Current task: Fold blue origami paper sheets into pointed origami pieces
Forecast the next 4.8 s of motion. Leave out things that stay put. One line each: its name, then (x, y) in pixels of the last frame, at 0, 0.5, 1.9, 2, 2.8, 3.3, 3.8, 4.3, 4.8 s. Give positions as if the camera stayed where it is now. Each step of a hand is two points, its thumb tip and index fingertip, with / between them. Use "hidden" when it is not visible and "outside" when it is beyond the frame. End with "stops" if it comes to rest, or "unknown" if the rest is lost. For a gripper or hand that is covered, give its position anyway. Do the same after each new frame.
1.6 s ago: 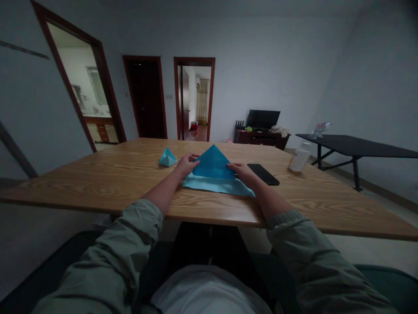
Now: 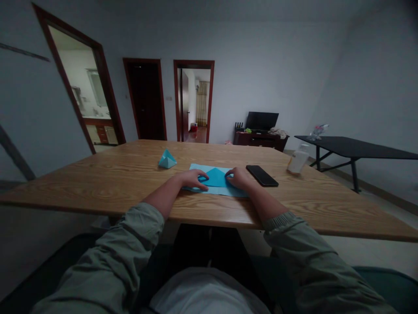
left hand: (207, 191)/(209, 180) (207, 184)/(208, 179) (200, 176)/(203, 173) (200, 174)/(203, 170) (204, 176)/(201, 175) (201, 176)/(199, 175) (200, 174)/(202, 173) (203, 179)/(200, 176) (201, 179)/(200, 175)
right hand: (227, 179)/(226, 177) (218, 188)/(215, 180) (228, 177)/(226, 173) (228, 177)/(227, 172) (232, 174)/(232, 173) (231, 175)/(231, 174) (229, 174)/(227, 171) (229, 179)/(226, 176) (228, 180)/(226, 177)

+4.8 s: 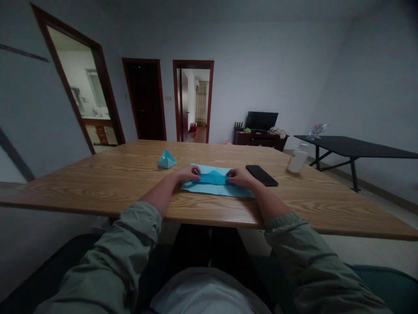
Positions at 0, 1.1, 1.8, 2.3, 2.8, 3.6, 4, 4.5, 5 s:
bright blue folded origami paper: (214, 178) (210, 178) (211, 173) (215, 153) (210, 153) (211, 159) (211, 165) (210, 170) (210, 172)
left hand: (201, 179)/(200, 175) (205, 184)/(207, 176) (203, 173)/(205, 171) (213, 160)/(212, 159) (212, 163)/(210, 156) (209, 164)/(209, 156) (200, 162)/(202, 156) (202, 168)/(206, 164) (199, 170)/(205, 163)
right hand: (227, 180)/(226, 177) (212, 185)/(213, 172) (217, 178)/(212, 172) (219, 161)/(215, 162) (209, 166)/(206, 158) (211, 165)/(211, 153) (224, 167)/(221, 155) (218, 170)/(214, 161) (223, 174)/(218, 162)

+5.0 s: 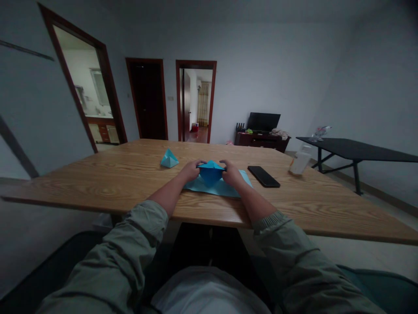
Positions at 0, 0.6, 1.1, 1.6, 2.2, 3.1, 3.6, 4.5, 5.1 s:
bright blue folded origami paper: (211, 172) (212, 179) (213, 181) (212, 178) (212, 183) (214, 179) (212, 175) (213, 168) (214, 167)
left hand: (200, 170)/(207, 163) (215, 190)/(214, 176) (216, 190)/(215, 176) (207, 175)/(206, 177) (208, 178)/(208, 177) (212, 180)/(210, 162) (213, 170)/(213, 170) unknown
right hand: (224, 174)/(220, 163) (214, 185)/(213, 174) (215, 187)/(214, 175) (220, 177)/(219, 180) (221, 181)/(217, 178) (220, 176)/(219, 163) (219, 168)/(222, 157) (216, 175)/(216, 175) (216, 173)/(216, 165)

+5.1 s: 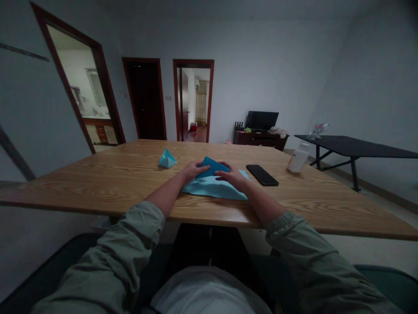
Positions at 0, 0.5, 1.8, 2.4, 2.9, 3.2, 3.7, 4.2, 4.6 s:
left hand: (210, 168)/(211, 168) (211, 171)/(210, 166) (211, 166)/(209, 156) (210, 167)/(209, 159) (208, 167)/(209, 158) (206, 163)/(210, 158) (212, 168)/(208, 158) stops
right hand: (215, 172)/(215, 164) (216, 173)/(216, 162) (210, 168)/(210, 155) (210, 171)/(210, 156) (219, 168)/(213, 158) (221, 168)/(214, 159) (223, 169)/(217, 157) (220, 172)/(217, 158) (216, 170)/(215, 166)

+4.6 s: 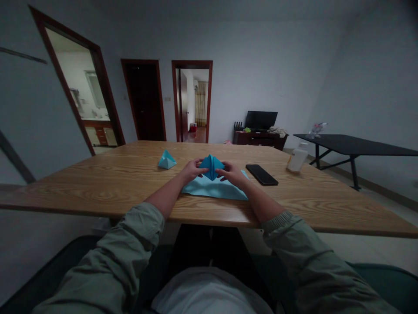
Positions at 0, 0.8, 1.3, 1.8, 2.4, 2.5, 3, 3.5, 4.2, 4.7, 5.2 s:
bright blue folded origami paper: (212, 167) (212, 172) (213, 173) (212, 172) (211, 170) (211, 170) (209, 176) (210, 177) (210, 181) (211, 181) (181, 142)
left hand: (210, 170)/(207, 161) (211, 181)/(210, 178) (210, 183)/(207, 180) (212, 178)/(210, 175) (211, 175)/(210, 171) (210, 174)/(209, 171) (204, 174)/(204, 171) (202, 178)/(203, 177) (204, 182)/(205, 182) (206, 181)/(204, 183) (177, 149)/(177, 153)
right hand: (216, 171)/(215, 166) (216, 182)/(214, 179) (216, 182)/(214, 179) (216, 181)/(214, 178) (211, 173)/(211, 169) (212, 173)/(211, 170) (218, 173)/(216, 170) (224, 173)/(218, 169) (215, 179)/(214, 178) (215, 179)/(216, 178) (221, 167)/(224, 155)

